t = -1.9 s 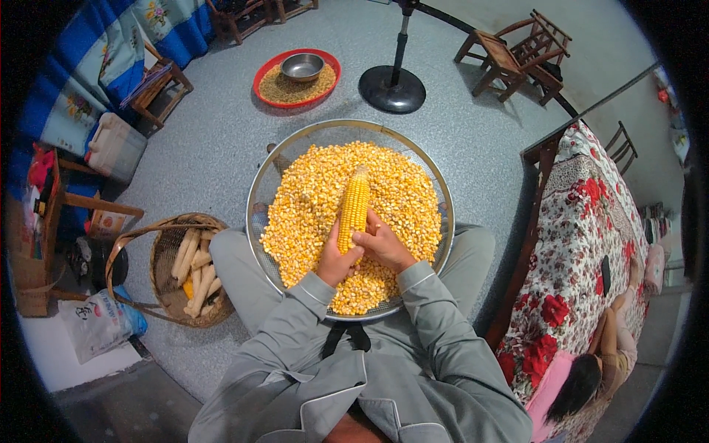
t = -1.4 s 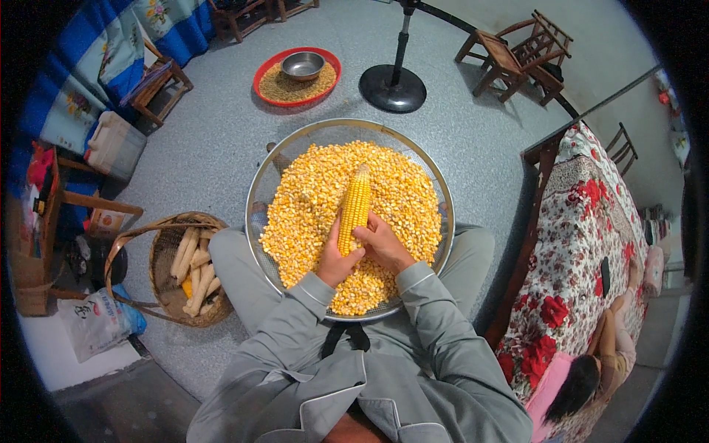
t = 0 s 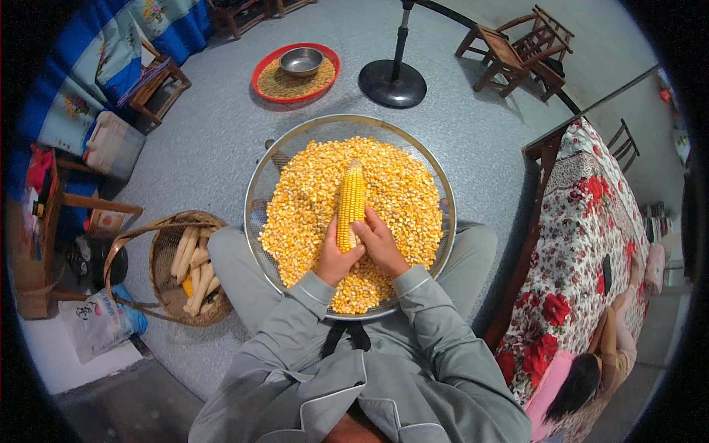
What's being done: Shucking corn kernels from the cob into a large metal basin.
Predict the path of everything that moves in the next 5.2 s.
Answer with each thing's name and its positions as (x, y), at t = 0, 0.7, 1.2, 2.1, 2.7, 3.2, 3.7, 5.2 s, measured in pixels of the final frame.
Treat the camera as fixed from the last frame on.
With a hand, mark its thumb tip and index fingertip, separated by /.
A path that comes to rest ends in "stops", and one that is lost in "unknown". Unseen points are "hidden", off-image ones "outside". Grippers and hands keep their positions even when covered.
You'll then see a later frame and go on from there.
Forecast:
yellow corn cob: (351, 208) (347, 203) (370, 219) (362, 222) stops
left hand: (362, 246)/(344, 212) (363, 244)/(338, 205) (368, 252)/(374, 230) (356, 234)/(364, 227) (359, 238)/(363, 229) (351, 229)/(358, 227) (364, 242)/(365, 229) (362, 239)/(353, 221)
right hand: (355, 224)/(353, 205) (367, 220)/(354, 204) (386, 207)/(360, 209) (376, 211)/(353, 212) (372, 213)/(350, 215) (370, 212)/(349, 216) (377, 209)/(353, 213) (367, 214)/(353, 212)

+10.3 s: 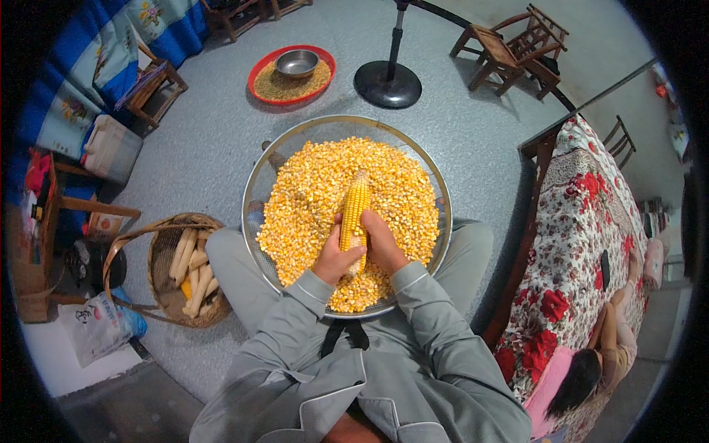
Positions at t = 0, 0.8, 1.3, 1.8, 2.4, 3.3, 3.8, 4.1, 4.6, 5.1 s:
yellow corn cob: (354, 223) (353, 224) (351, 224) (353, 225) (348, 226) (352, 228) (353, 228) (374, 227) (374, 233) (363, 235)
left hand: (364, 246)/(356, 219) (363, 247)/(353, 220) (364, 252)/(358, 222) (360, 251)/(348, 220) (361, 248)/(357, 229) (349, 231)/(354, 228) (356, 240)/(358, 228) (349, 232)/(355, 222) (341, 221)/(358, 237) (363, 239)/(365, 236)
right hand: (366, 210)/(349, 209) (352, 241)/(343, 209) (350, 239)/(348, 208) (349, 226)/(344, 214) (361, 223)/(348, 208) (359, 217)/(350, 206) (359, 219)/(351, 207) (366, 209)/(371, 202) (382, 208)/(367, 216) (368, 214)/(351, 221)

